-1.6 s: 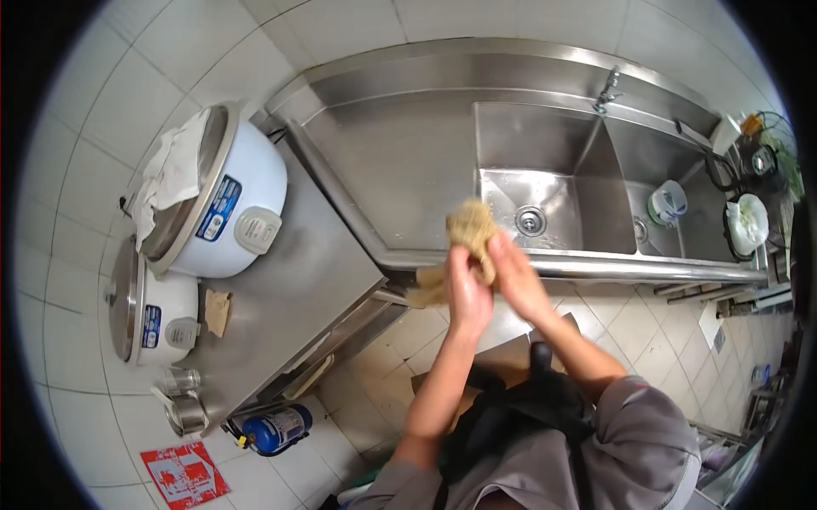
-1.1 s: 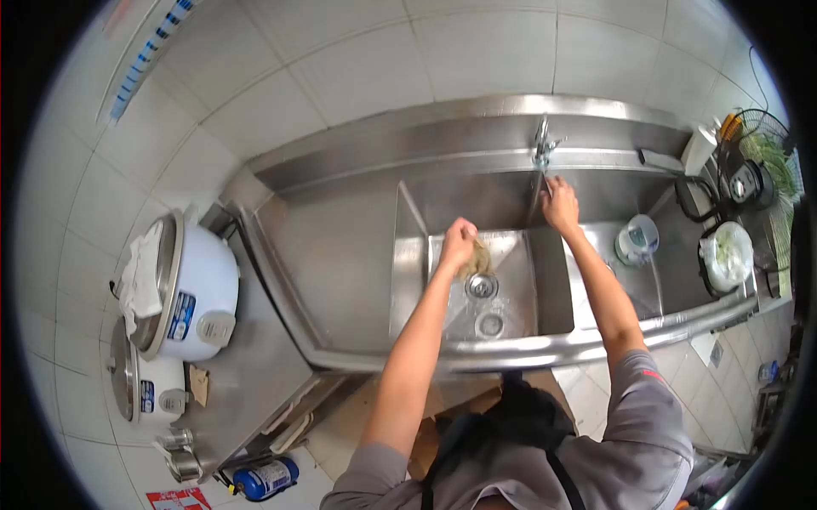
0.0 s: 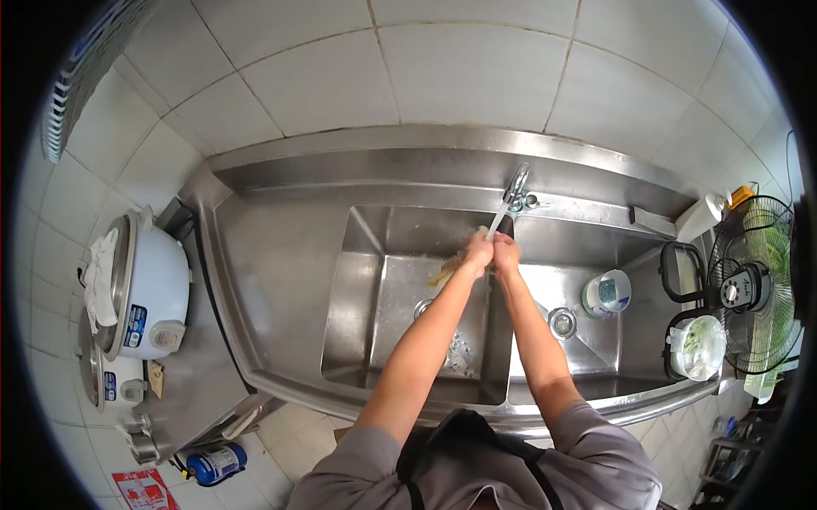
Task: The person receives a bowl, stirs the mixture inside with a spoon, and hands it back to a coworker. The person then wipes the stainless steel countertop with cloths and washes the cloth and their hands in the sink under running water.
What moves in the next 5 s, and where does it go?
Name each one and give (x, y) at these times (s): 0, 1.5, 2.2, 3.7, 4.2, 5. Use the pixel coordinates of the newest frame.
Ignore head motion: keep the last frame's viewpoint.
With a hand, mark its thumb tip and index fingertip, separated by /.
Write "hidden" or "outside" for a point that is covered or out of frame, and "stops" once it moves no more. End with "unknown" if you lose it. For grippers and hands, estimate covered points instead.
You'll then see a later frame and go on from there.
yellow cleaning cloth: (457, 261) (480, 264) (465, 248) (434, 315) (323, 353) (199, 476)
left hand: (492, 232)/(492, 234) (499, 231)/(495, 228) (465, 231)/(456, 206) (447, 339)/(442, 337) (320, 372)/(314, 361) (192, 482)/(191, 468)
right hand: (492, 233)/(487, 233) (535, 186)/(535, 184) (473, 259)/(468, 248) (411, 309)/(408, 306) (317, 318)/(318, 317) (168, 455)/(169, 443)

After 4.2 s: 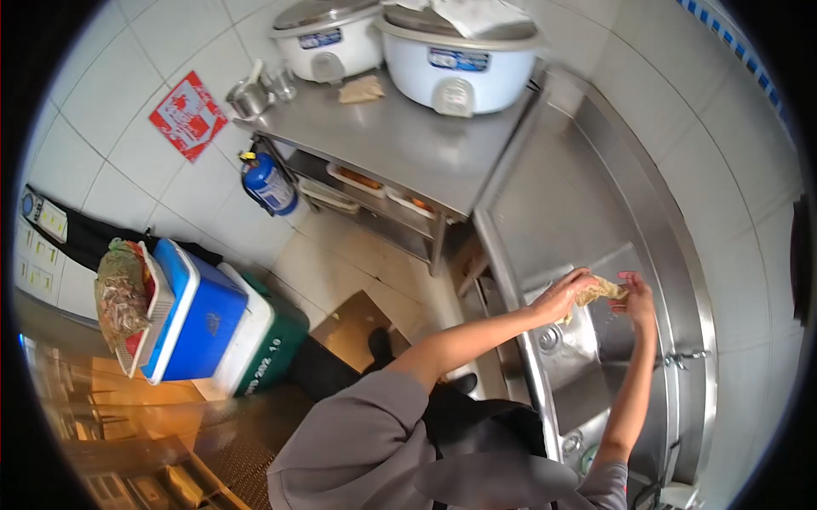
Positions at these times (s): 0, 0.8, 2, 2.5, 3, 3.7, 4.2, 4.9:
yellow cleaning cloth: (597, 291) (296, 178) (258, 166) (261, 149) (266, 143) (319, 96) (388, 54) (327, 58)
beige cleaning cloth: (361, 89) (361, 89) (311, 102) (306, 131) (400, 124) (479, 112) (448, 61) (351, 31)
left hand: (586, 296)/(593, 287) (278, 170)/(299, 165) (250, 159)/(262, 160) (254, 140)/(266, 142) (259, 132)/(271, 133) (315, 85)/(326, 87) (380, 47)/(386, 50) (321, 53)/(313, 49)
right hand: (626, 277)/(618, 275) (306, 130)/(317, 127) (320, 104)/(324, 95) (320, 141)/(327, 129) (389, 140)/(396, 126) (460, 113)/(472, 120) (428, 65)/(434, 58) (343, 42)/(348, 33)

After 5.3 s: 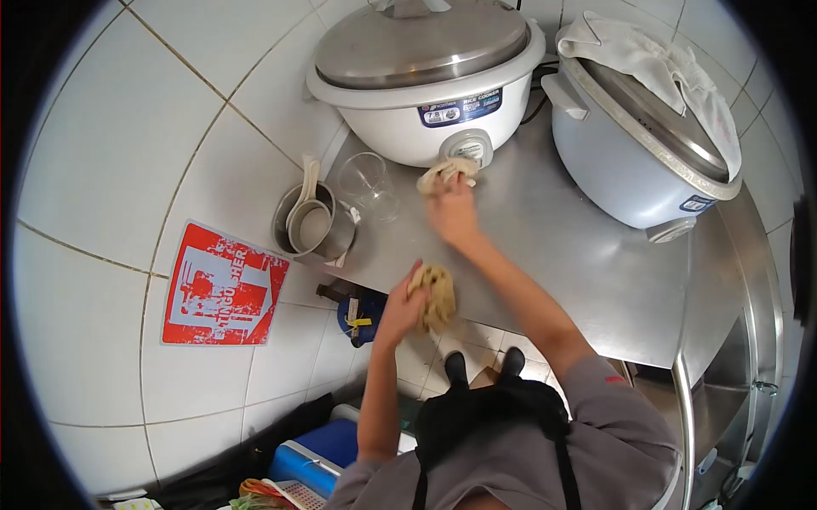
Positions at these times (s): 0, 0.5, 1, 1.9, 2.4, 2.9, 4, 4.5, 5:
yellow cleaning cloth: (435, 296) (416, 333) (412, 333) (439, 333) (358, 373) (326, 411) (342, 395) (353, 385) (433, 331)
beige cleaning cloth: (448, 176) (442, 233) (669, 309) (633, 262) (648, 301) (631, 251) (418, 302) (515, 241) (516, 183)
left hand: (424, 287)/(421, 261) (409, 324)/(412, 299) (407, 325)/(411, 303) (434, 326)/(437, 303) (351, 367)/(350, 347) (317, 405)/(314, 388) (335, 390)/(333, 369) (344, 379)/(344, 358) (431, 325)/(435, 297)
right hand: (434, 196)/(445, 174) (450, 262)/(454, 258) (691, 298)/(691, 291) (649, 287)/(654, 276) (662, 299)/(663, 285) (607, 242)/(620, 232) (422, 316)/(423, 296) (529, 268)/(532, 258) (488, 187)/(492, 169)

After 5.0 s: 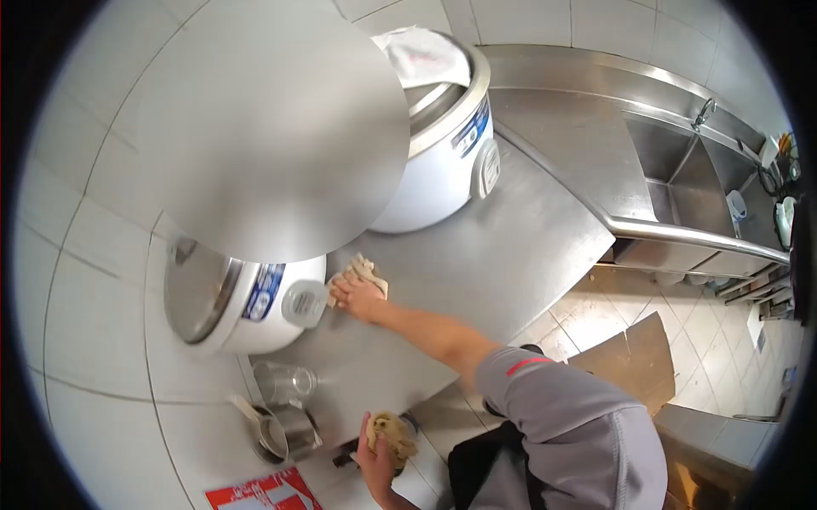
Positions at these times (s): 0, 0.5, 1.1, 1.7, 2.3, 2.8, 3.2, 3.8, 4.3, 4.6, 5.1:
yellow cleaning cloth: (392, 439) (453, 392) (449, 374) (565, 211) (605, 201) (682, 172) (620, 157) (580, 177) (609, 206) (612, 196) (545, 154)
beige cleaning cloth: (361, 277) (554, 199) (589, 179) (471, 241) stops
left hand: (384, 438)/(371, 417) (443, 386)/(429, 365) (439, 370)/(425, 349) (571, 218)/(549, 203) (580, 179)/(564, 184) (577, 173)/(564, 175) (568, 187)/(557, 185) (567, 197)/(552, 197) (560, 187)/(550, 184) (546, 180)/(538, 176) (528, 197)/(520, 190)
right hand: (345, 304)/(336, 288) (553, 217)/(552, 208) (587, 189)/(581, 175) (566, 203)/(545, 205) (615, 210)/(611, 213) (686, 182)/(682, 181) (622, 161)/(617, 154) (587, 183)/(581, 181) (623, 215)/(621, 215) (625, 201)/(621, 199) (560, 173)/(547, 156)

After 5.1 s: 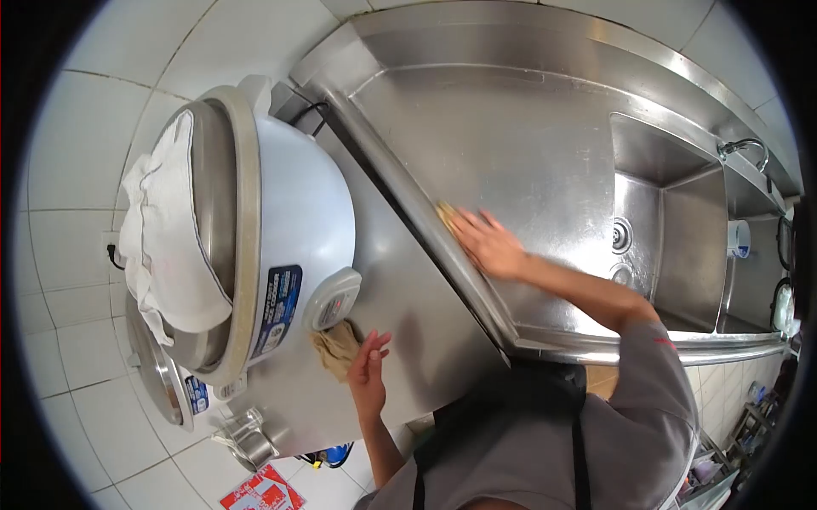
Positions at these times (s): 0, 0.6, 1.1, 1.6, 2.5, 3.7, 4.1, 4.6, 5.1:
yellow cleaning cloth: (449, 218) (397, 145) (461, 99) (428, 121) (614, 108) (484, 183) (615, 184) (506, 274) (538, 326)
left hand: (377, 351)/(375, 330) (381, 343)/(380, 325) (388, 325)/(390, 304) (386, 322)/(388, 303) (388, 325)/(389, 305) (412, 344)/(412, 320) (426, 350)/(427, 326) (484, 351)/(490, 325) (504, 351)/(512, 325)
right hand: (468, 250)/(451, 224) (393, 168)/(395, 154) (461, 114)/(473, 94) (402, 85)/(401, 76) (598, 94)/(599, 98) (467, 144)/(467, 141) (612, 199)/(609, 188) (528, 296)/(514, 292) (519, 340)/(532, 325)

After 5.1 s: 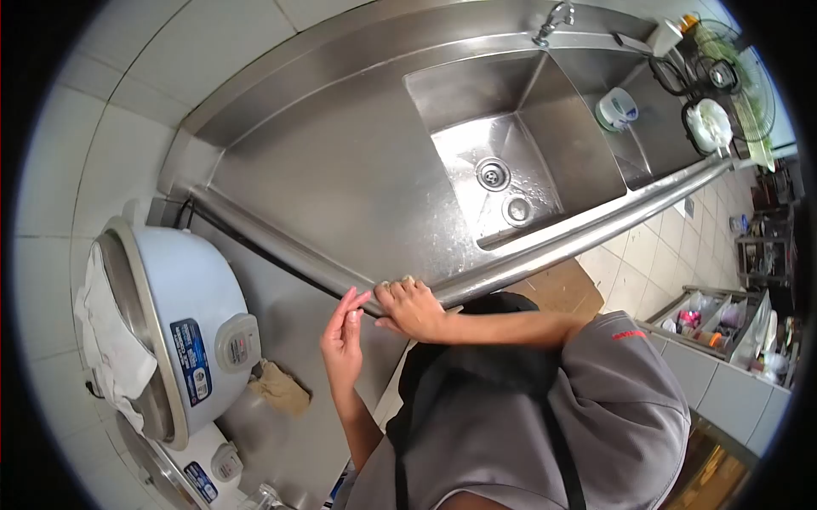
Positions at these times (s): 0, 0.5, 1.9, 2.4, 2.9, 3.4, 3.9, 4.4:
yellow cleaning cloth: (405, 283) (621, 156) (233, 79) (272, 81) (288, 102) (266, 88) (280, 99) (334, 88)
left hand: (353, 312)/(352, 289) (355, 309)/(355, 288) (303, 284)/(295, 267) (299, 283)/(296, 265) (299, 284)/(292, 265) (300, 293)/(293, 275) (298, 303)/(290, 286) (300, 251)/(296, 232)
right hand: (392, 304)/(400, 286) (618, 139)/(617, 142) (243, 91)/(228, 85) (278, 92)/(263, 87) (292, 109)/(290, 107) (274, 103)/(265, 103) (276, 118)/(273, 114) (338, 95)/(339, 88)

